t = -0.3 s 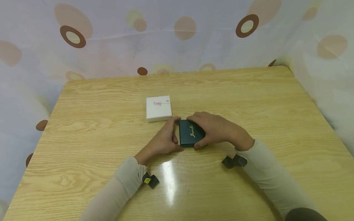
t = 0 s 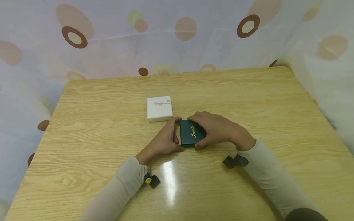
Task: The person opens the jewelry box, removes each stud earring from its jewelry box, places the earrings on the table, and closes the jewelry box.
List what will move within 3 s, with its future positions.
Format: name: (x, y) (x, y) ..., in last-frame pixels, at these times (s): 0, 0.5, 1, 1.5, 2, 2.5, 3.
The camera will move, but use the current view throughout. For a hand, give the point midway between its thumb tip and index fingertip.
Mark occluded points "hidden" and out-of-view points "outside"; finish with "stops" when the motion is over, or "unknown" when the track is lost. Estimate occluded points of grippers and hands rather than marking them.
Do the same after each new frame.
dark green jewelry box lid with gold lettering: (192, 132) (192, 132) (192, 132) (192, 129) (205, 115) (217, 103) (220, 100)
dark green jewelry box base with black insert: hidden hidden hidden (191, 145) (194, 135) stops
right hand: (194, 133) (195, 133) (195, 132) (196, 129) (209, 114) (220, 103) (222, 101)

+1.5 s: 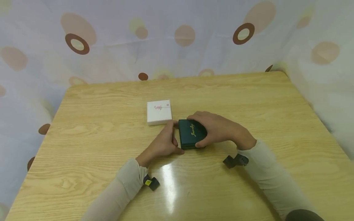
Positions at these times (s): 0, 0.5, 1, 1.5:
dark green jewelry box lid with gold lettering: (191, 131) (204, 117) (215, 106) (218, 104)
dark green jewelry box base with black insert: (190, 147) (193, 137) stops
right hand: (195, 132) (207, 117) (218, 106) (220, 104)

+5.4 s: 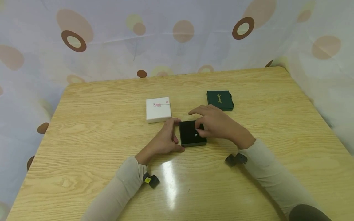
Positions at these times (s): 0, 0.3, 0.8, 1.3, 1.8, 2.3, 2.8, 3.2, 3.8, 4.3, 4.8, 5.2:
silver star stud earring: (196, 129) (205, 120) (218, 115) (220, 115) (221, 116) hidden hidden hidden hidden hidden hidden hidden
right hand: (201, 129) (210, 121) (222, 115) (223, 116) (225, 116) (216, 117) (202, 134) stops

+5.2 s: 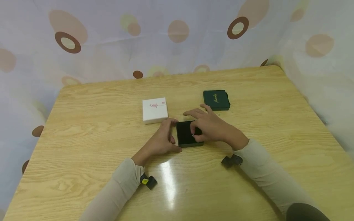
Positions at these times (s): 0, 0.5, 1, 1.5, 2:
silver star stud earring: (193, 135) (209, 118) (220, 116) hidden hidden
right hand: (199, 135) (213, 119) (225, 117) (222, 106) (215, 101)

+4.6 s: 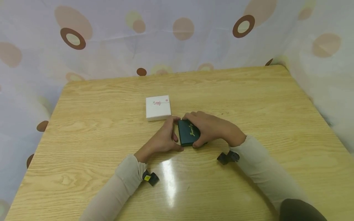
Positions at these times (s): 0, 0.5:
dark green jewelry box lid with gold lettering: (190, 132) (199, 112)
right hand: (191, 132) (200, 115)

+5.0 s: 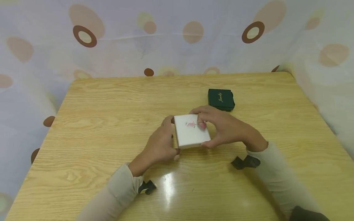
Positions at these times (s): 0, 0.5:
white jewelry box lid with pink print: (192, 130) (196, 101)
white jewelry box base with black insert: (188, 147) (189, 137)
right hand: (208, 134) (206, 108)

